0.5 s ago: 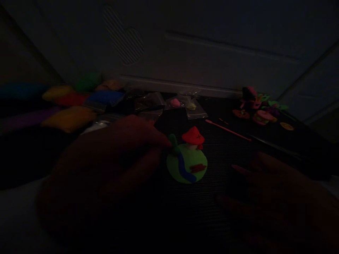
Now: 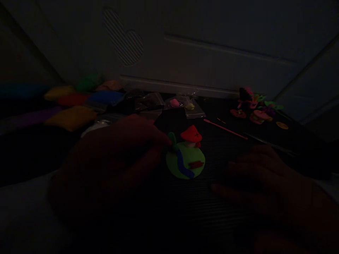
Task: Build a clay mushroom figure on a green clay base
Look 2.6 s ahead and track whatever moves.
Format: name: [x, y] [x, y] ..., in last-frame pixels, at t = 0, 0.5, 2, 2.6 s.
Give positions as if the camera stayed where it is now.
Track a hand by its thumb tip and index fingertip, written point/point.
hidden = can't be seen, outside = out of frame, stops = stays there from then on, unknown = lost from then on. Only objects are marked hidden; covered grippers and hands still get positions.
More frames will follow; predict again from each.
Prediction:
right hand: outside/[216, 196] [259, 243]/[222, 179] [254, 164]/[254, 164] [235, 197]/[223, 195]

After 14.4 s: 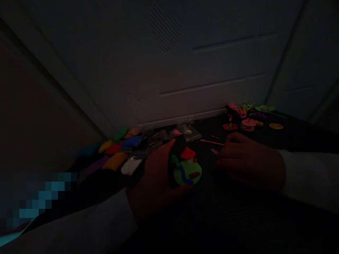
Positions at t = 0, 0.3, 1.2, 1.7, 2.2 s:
green clay base with red mushroom figure: [188, 169] [186, 163] [184, 155] stops
left hand: [188, 184]/[176, 141] [186, 176]/[173, 138] [183, 164]/[174, 135] stops
right hand: [225, 169]/[213, 169] [225, 175]/[213, 175] [226, 202]/[225, 205] [221, 201]/[213, 195] outside/[210, 193]

